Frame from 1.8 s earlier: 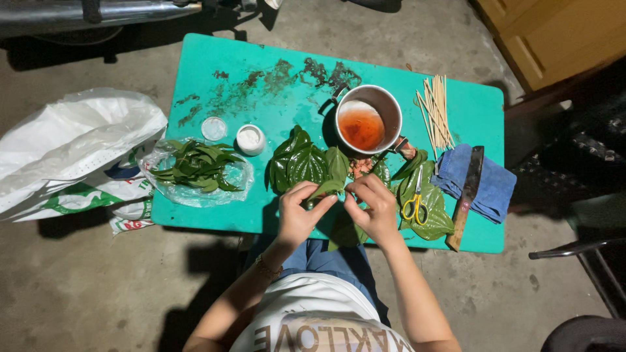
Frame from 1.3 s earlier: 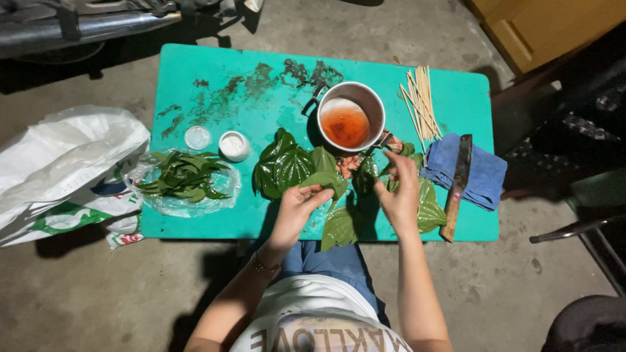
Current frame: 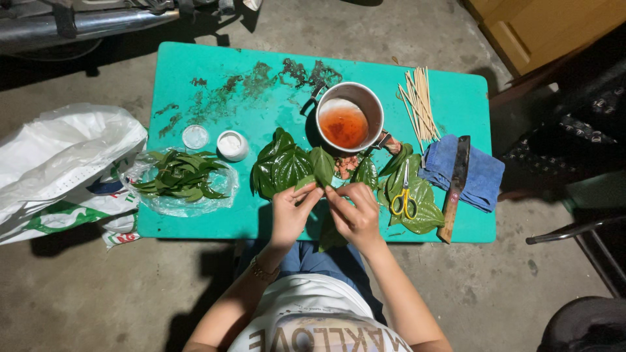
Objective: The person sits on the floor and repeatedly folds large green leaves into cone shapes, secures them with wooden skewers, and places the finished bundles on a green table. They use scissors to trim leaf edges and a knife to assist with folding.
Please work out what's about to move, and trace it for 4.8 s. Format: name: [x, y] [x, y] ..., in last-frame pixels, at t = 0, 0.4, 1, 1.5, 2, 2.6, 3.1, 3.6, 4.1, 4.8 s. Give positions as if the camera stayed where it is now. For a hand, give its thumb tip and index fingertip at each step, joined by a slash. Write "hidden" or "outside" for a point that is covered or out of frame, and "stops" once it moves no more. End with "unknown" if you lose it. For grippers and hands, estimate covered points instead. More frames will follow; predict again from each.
folded green leaf: [311, 183] [309, 184] [312, 180] [316, 184] [235, 203] [227, 188] [240, 176] stops
wooden-handled knife: [456, 187] [456, 187] [456, 187] [456, 187] [456, 187] [453, 197] [456, 188] [459, 179] [399, 198] [269, 215]
left hand: [319, 192]/[321, 183] [316, 189]/[317, 183] [314, 193]/[312, 186] [306, 194]/[307, 187] [243, 206]/[237, 202] [235, 197]/[230, 195] [236, 185]/[235, 185] [231, 199]/[233, 186] [235, 207]/[231, 189] [227, 184]/[220, 174]
right hand: [331, 201]/[329, 189] [332, 198]/[329, 187] [324, 195]/[325, 193] [318, 197]/[317, 191] [409, 203]/[411, 200] [433, 221]/[443, 219] [446, 224]/[451, 222] [443, 206]/[460, 205] [409, 226]/[414, 217] [307, 239]/[307, 222]

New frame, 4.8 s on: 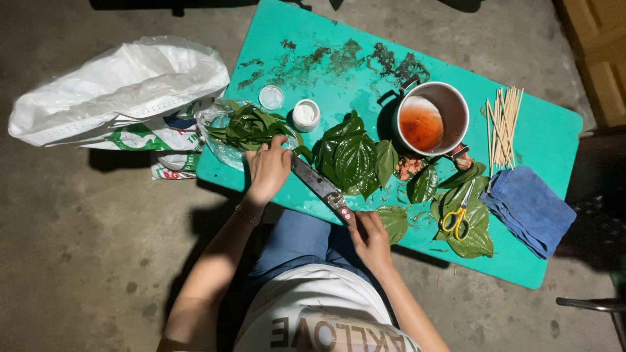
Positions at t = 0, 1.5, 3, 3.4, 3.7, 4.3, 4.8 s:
yellow-handled scissors: [459, 214] [459, 214] [463, 207] [439, 215] [413, 208] [419, 215] [401, 215]
broad glossy green leaf: [354, 162] [358, 155] [365, 170] [379, 166] [381, 168] [379, 166] [384, 172]
left hand: [288, 152]/[284, 142] [364, 182]/[355, 158] [357, 174]/[365, 163] [369, 181]/[378, 168] [373, 182]/[382, 171] stops
right hand: [352, 228]/[356, 212] [373, 216]/[380, 207] [456, 220]/[461, 224] [438, 231]/[446, 224] [412, 221]/[422, 213] [421, 231]/[416, 227] [413, 227]/[401, 226]

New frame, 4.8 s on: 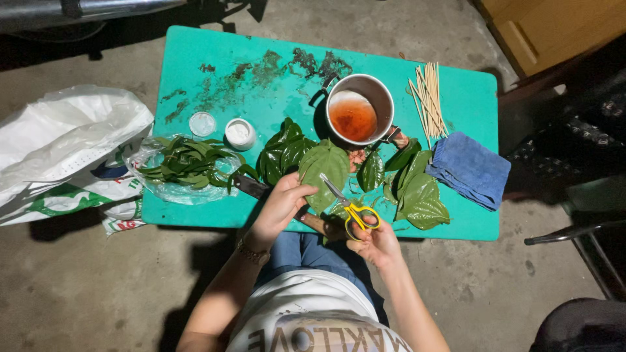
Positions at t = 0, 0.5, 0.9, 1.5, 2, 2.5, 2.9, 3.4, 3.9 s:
yellow-handled scissors: [352, 209] [375, 225] [420, 193] [414, 195] stops
broad glossy green leaf: [324, 173] [323, 171] [325, 169] [327, 173] [322, 175] [321, 172] [319, 171] [315, 169] [310, 165]
left hand: [314, 187]/[324, 173] [313, 183]/[322, 169] [312, 183]/[326, 168] [312, 192]/[326, 176] [308, 185]/[318, 179] [302, 182]/[317, 176] [302, 183]/[315, 175] [309, 182]/[314, 180] [312, 182]/[314, 180]
right hand: [369, 217]/[358, 219] [393, 228]/[380, 226] [416, 202]/[422, 206] [343, 188]/[345, 180] [333, 190]/[341, 184] [329, 189]/[337, 179] [325, 185]/[334, 175] [320, 192]/[328, 181] [320, 193]/[323, 174]

